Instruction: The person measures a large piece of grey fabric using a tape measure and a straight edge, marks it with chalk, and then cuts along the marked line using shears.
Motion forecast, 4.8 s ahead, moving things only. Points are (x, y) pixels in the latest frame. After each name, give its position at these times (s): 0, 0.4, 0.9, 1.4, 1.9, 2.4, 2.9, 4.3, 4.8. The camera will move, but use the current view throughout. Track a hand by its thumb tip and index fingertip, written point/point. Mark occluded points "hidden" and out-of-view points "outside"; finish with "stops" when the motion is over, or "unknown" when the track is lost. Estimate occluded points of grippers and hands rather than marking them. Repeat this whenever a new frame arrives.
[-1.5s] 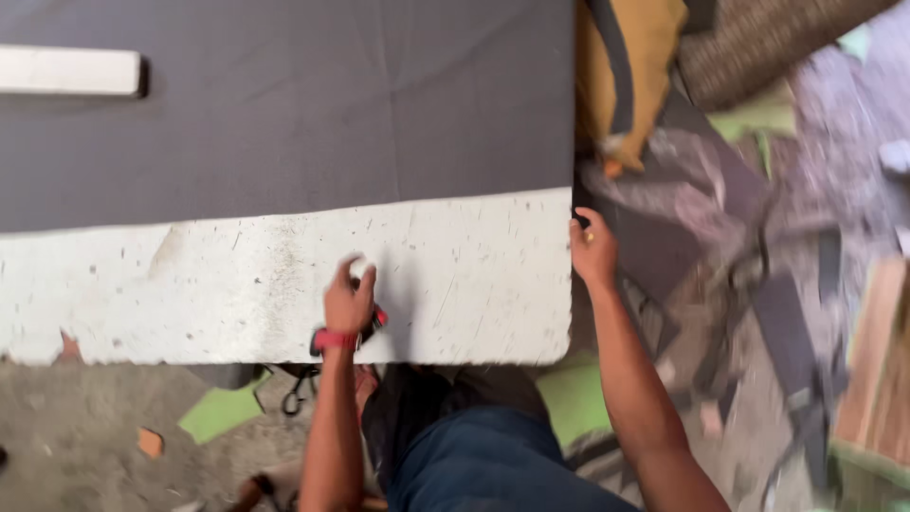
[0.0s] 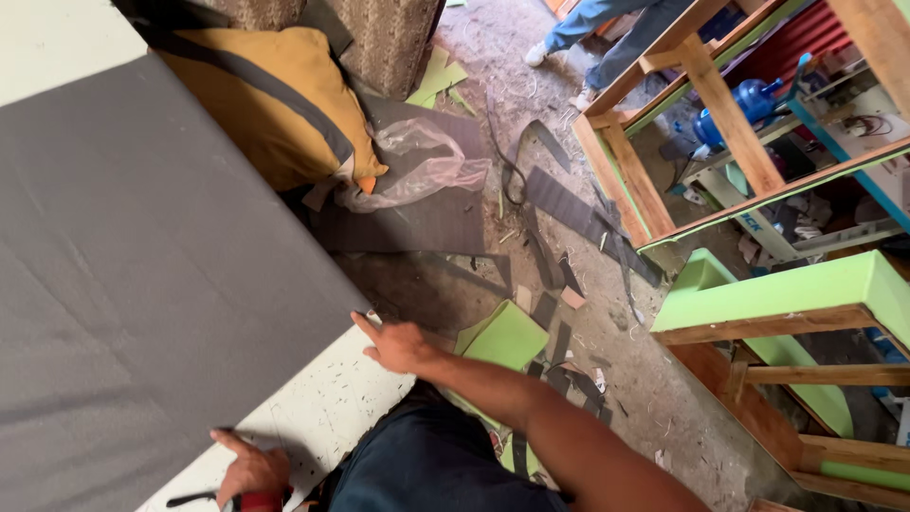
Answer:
red and black tape measure: hidden hidden (358, 370) (313, 385) (231, 362) (39, 423) outside outside outside
yellow tailor's chalk: hidden hidden hidden hidden (308, 222) (7, 208) outside hidden hidden
large grey fabric: (142, 284) (109, 288) (288, 3) (288, 3) (288, 3) (288, 3) (288, 3) outside outside
left hand: (274, 447)/(212, 434) (281, 452)/(216, 430) (373, 328)/(353, 295) (301, 341)/(293, 330) (227, 336)/(228, 353) (21, 382)/(46, 391) outside outside outside
right hand: (367, 352)/(357, 313) (368, 362)/(365, 322) (516, 321)/(545, 296) (505, 312)/(525, 286) (288, 220)/(292, 211) outside outside outside outside

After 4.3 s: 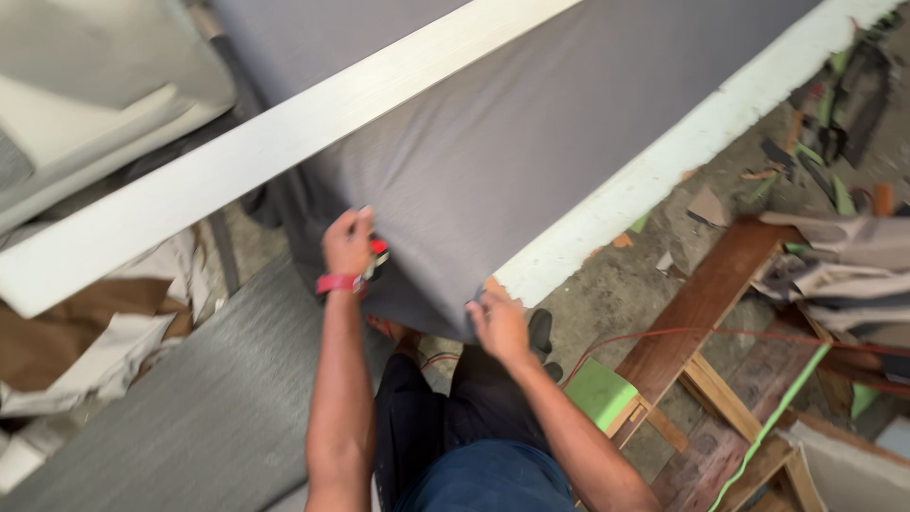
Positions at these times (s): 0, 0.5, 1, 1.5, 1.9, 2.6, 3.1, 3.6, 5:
red and black tape measure: (375, 256) (398, 312) (449, 345) (490, 338) (572, 285) (580, 228) (575, 226) (629, 206) (532, 269)
large grey fabric: (498, 142) (491, 127) (504, 132) (589, 49) stops
long white straight edge: (284, 138) (284, 138) (284, 138) (284, 138) (284, 138) (532, 15) outside outside outside
left hand: (366, 212)/(365, 231) (418, 270)/(403, 289) (464, 307)/(458, 308) (473, 305)/(488, 320) (573, 251)/(574, 247) (551, 195)/(554, 190) (542, 191)/(549, 192) (626, 164)/(601, 158) (506, 259)/(518, 258)
right hand: (471, 304)/(483, 309) (458, 337)/(479, 340) (510, 323)/(519, 324) (568, 266)/(571, 278) (652, 164)/(637, 156) (572, 34)/outside outside (657, 162)/(638, 159) (482, 214)/(484, 199)

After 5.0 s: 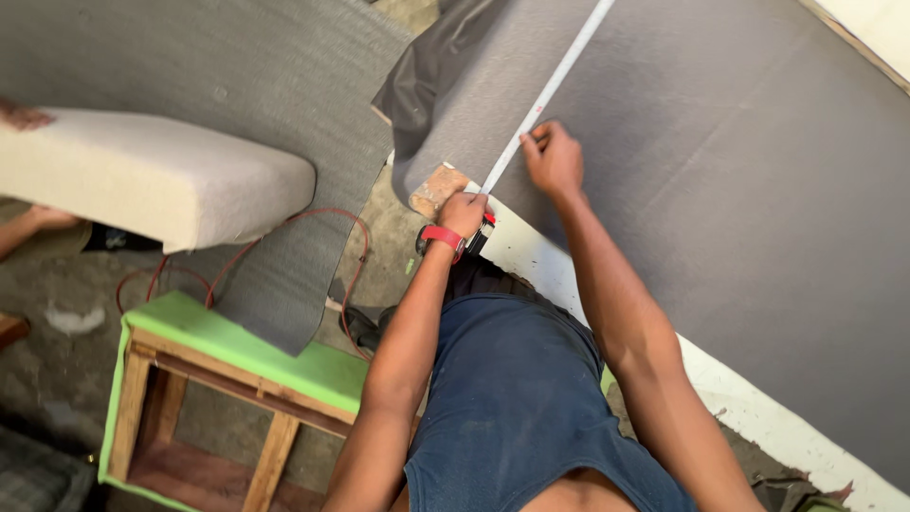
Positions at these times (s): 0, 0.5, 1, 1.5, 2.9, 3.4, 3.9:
red and black tape measure: (482, 229) (464, 230) stops
left hand: (483, 195)/(487, 212) (474, 186)/(476, 216) (471, 180)/(475, 195) (469, 181)/(475, 187) (464, 186)/(466, 214) stops
right hand: (523, 137)/(538, 136) (511, 125)/(531, 128) (481, 154)/(517, 137) (501, 134)/(529, 128) (509, 117)/(531, 127) (508, 119)/(529, 130) (506, 126)/(529, 132)

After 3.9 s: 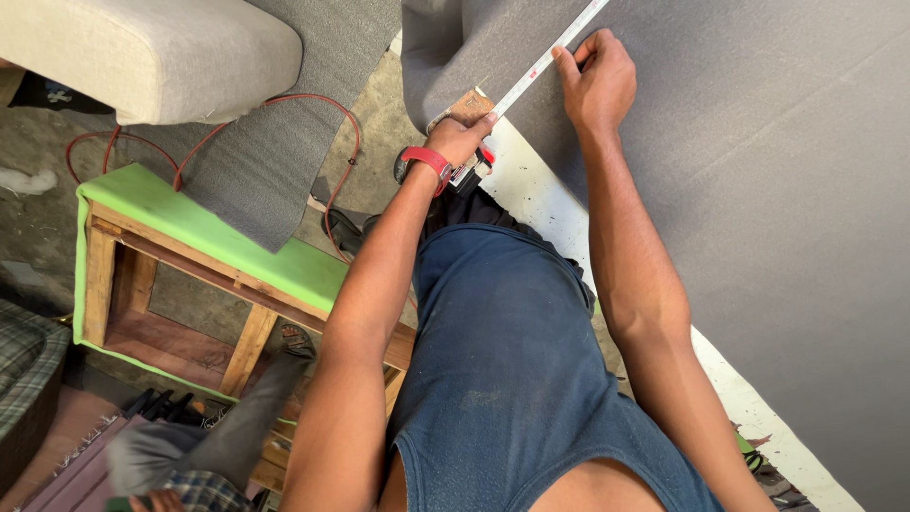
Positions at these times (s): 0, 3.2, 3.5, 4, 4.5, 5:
red and black tape measure: (475, 166) (477, 168) (475, 171) (478, 169) (542, 254) (614, 295)
left hand: (494, 115)/(484, 143) (504, 109)/(492, 144) (502, 113)/(491, 133) (504, 118)/(487, 140) (573, 224)/(561, 249) (647, 284)/(626, 295)
right hand: (557, 51)/(583, 66) outside outside (582, 232)/(580, 245) (631, 204)/(618, 200) (691, 286)/(676, 286)

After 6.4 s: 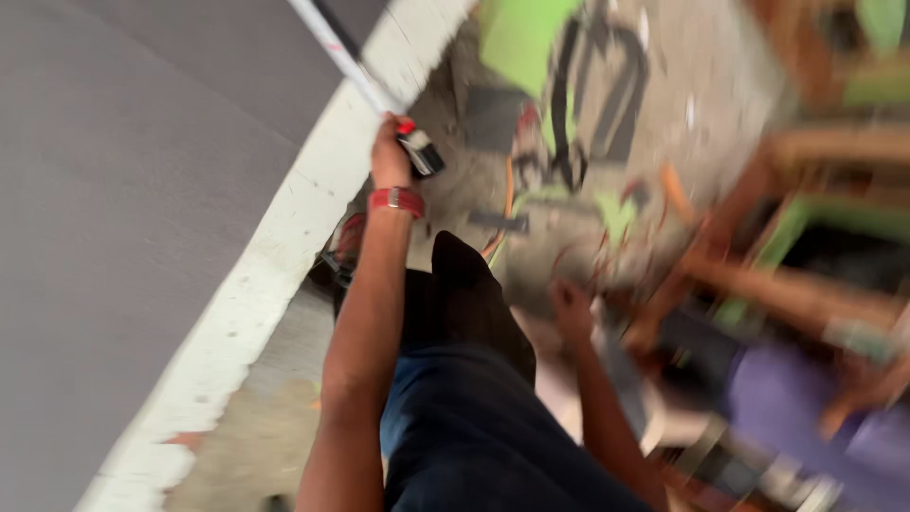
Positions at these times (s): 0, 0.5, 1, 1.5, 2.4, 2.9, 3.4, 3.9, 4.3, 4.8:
red and black tape measure: (418, 148) outside outside outside outside outside outside outside outside outside
left hand: (385, 111)/(404, 110) outside outside outside outside outside outside outside outside outside
right hand: (549, 296)/(551, 297) (694, 96)/(690, 99) outside outside outside outside outside outside outside outside

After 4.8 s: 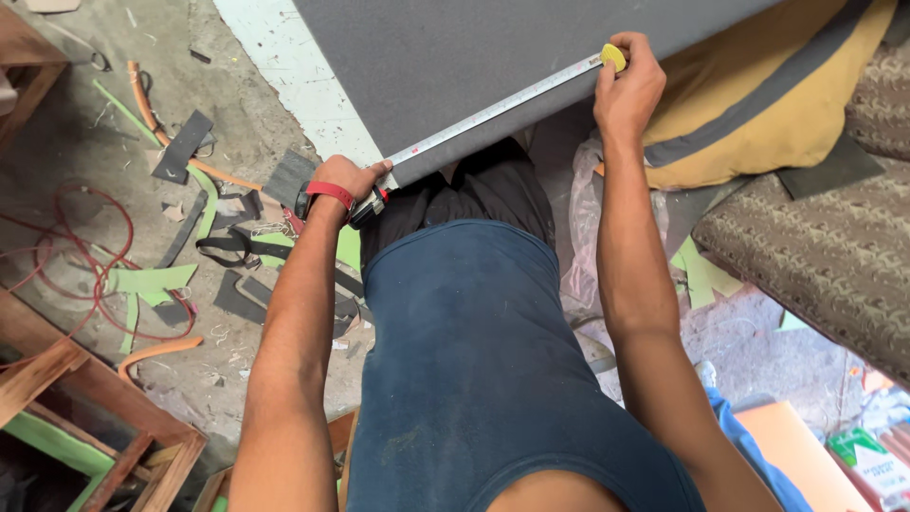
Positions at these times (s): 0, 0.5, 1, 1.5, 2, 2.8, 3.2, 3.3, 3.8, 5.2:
red and black tape measure: (370, 206) (367, 204) (368, 203) (379, 194) (215, 200) outside outside outside outside outside
yellow tailor's chalk: (613, 57) (607, 50) (610, 62) (563, 202) (316, 133) outside outside outside outside outside
left hand: (391, 166)/(355, 188) (388, 164)/(355, 188) (389, 165)/(353, 184) (392, 158)/(354, 172) (205, 152)/(226, 177) outside outside outside outside outside
right hand: (613, 62)/(620, 34) (607, 56)/(612, 35) (609, 71)/(612, 48) (565, 195)/(569, 184) (311, 113)/(311, 113) outside outside outside outside outside

